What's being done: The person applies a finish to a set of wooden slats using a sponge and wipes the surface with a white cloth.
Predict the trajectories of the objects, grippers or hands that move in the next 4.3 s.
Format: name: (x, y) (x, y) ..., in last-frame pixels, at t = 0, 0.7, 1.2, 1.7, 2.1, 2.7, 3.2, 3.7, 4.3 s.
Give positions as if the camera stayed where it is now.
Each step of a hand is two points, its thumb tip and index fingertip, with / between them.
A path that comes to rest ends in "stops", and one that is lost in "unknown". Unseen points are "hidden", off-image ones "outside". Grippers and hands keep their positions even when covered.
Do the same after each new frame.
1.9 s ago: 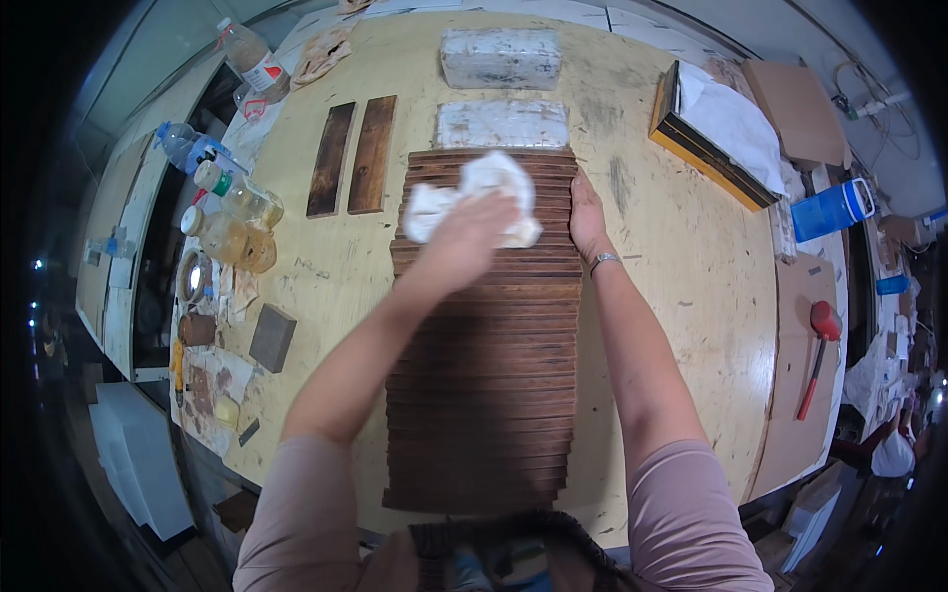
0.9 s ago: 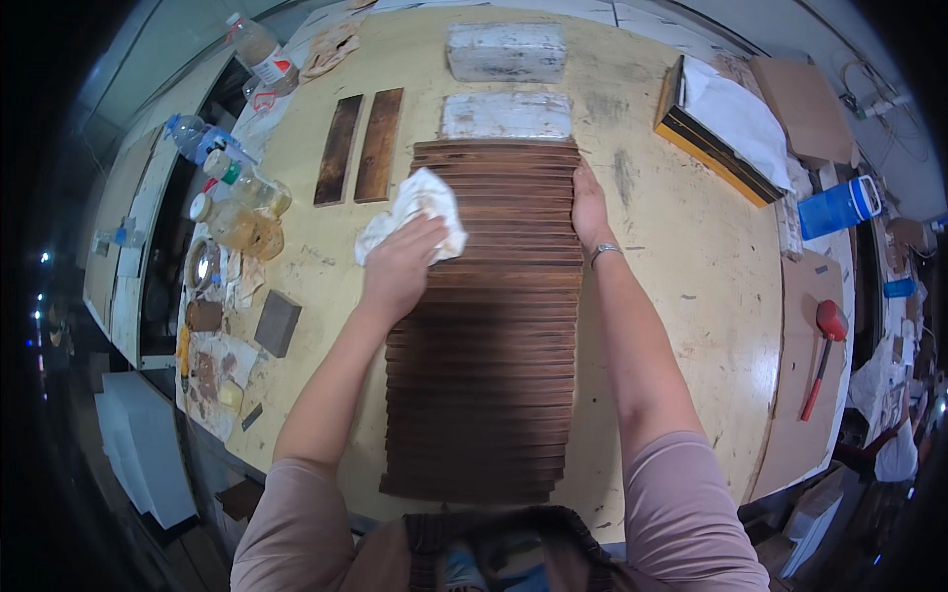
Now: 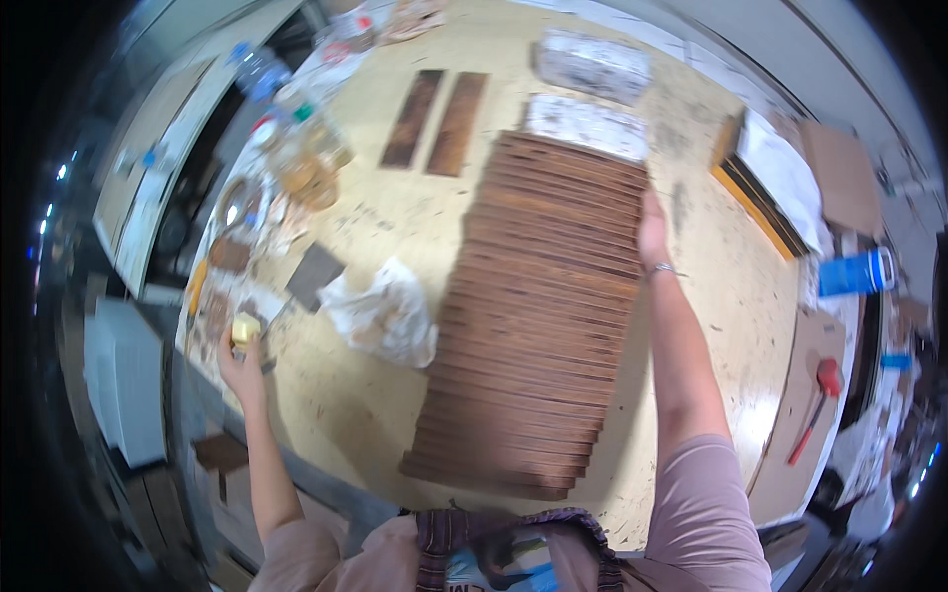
small yellow sponge: (244, 329) (604, 199) (593, 196) (579, 158) (628, 160) (465, 131) (537, 129) (576, 144) (508, 140)
left hand: (258, 336)/(237, 324) (580, 206)/(602, 180) (581, 212)/(601, 185) (577, 174)/(583, 146) (613, 167)/(622, 141) (464, 141)/(460, 115) (535, 146)/(536, 117) (549, 151)/(576, 132) (494, 149)/(510, 121)

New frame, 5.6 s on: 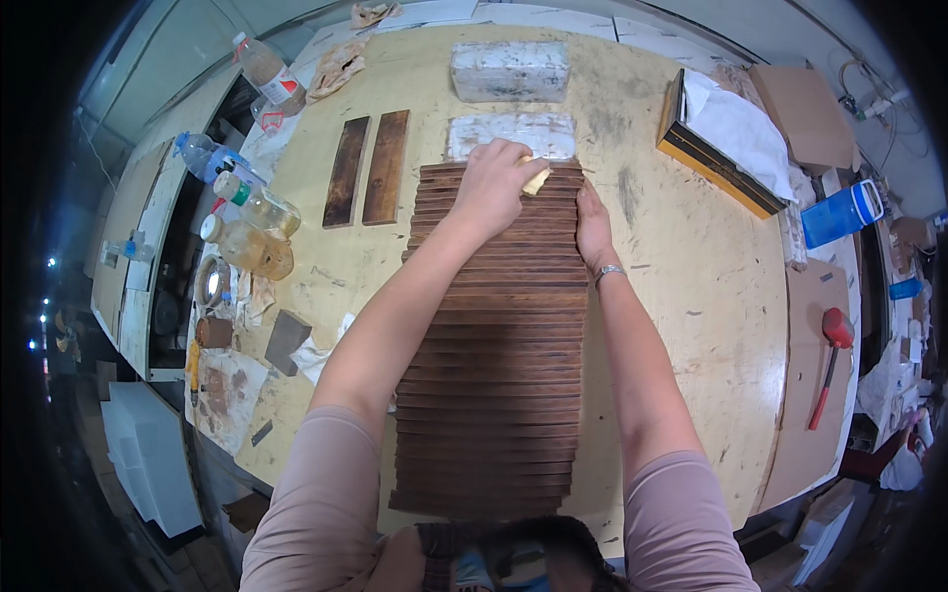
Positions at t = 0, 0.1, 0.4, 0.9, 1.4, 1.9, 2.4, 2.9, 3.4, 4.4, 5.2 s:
white cloth: (318, 355) (318, 355) (318, 355) (318, 355) (341, 369) (375, 327) (464, 192) (508, 178) (503, 178) (360, 222) (449, 205)
small yellow sponge: (535, 178) (515, 179) (347, 215) (230, 387) (245, 387) stops
left hand: (509, 179)/(537, 163) (492, 180)/(519, 163) (343, 233)/(343, 197) (242, 392)/(221, 391) (321, 354)/(304, 329) (373, 305)/(383, 279) (445, 195)/(448, 182) (504, 190)/(507, 183) (497, 188)/(503, 185) (372, 223)/(376, 200) (465, 224)/(475, 217)
right hand: (582, 189)/(581, 175) (582, 188)/(583, 177) (584, 191)/(581, 177) (609, 183)/(604, 183) (607, 192)/(605, 184) (587, 203)/(589, 185) (577, 206)/(581, 183) (581, 206)/(585, 182) (578, 205)/(580, 183) (580, 202)/(583, 181) (587, 203)/(589, 183)

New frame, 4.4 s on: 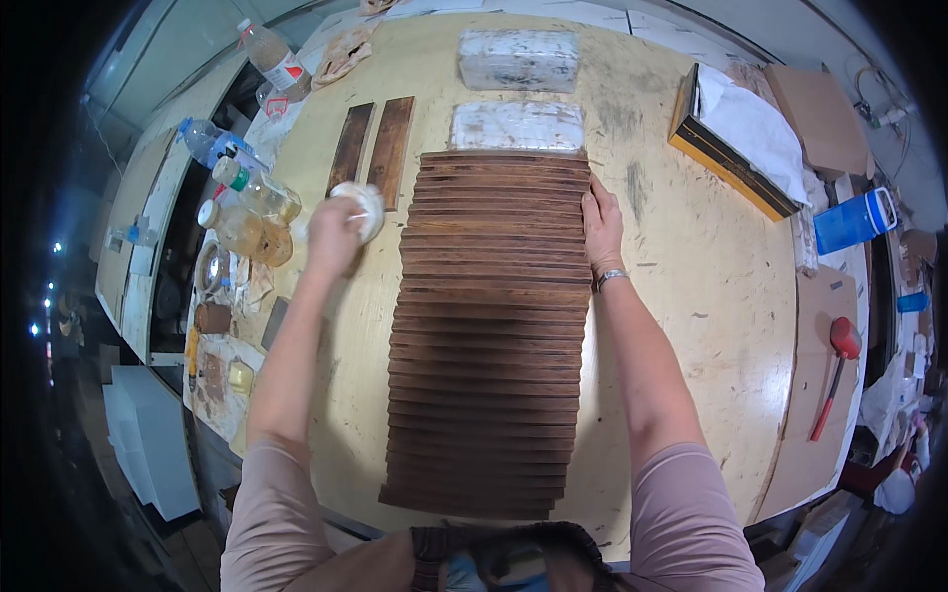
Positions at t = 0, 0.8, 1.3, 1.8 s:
white cloth: (355, 212) (452, 194) (430, 194) (355, 299)
left hand: (370, 213)/(375, 189) (465, 215)/(475, 208) (455, 211)/(463, 210) (376, 309)/(378, 299)

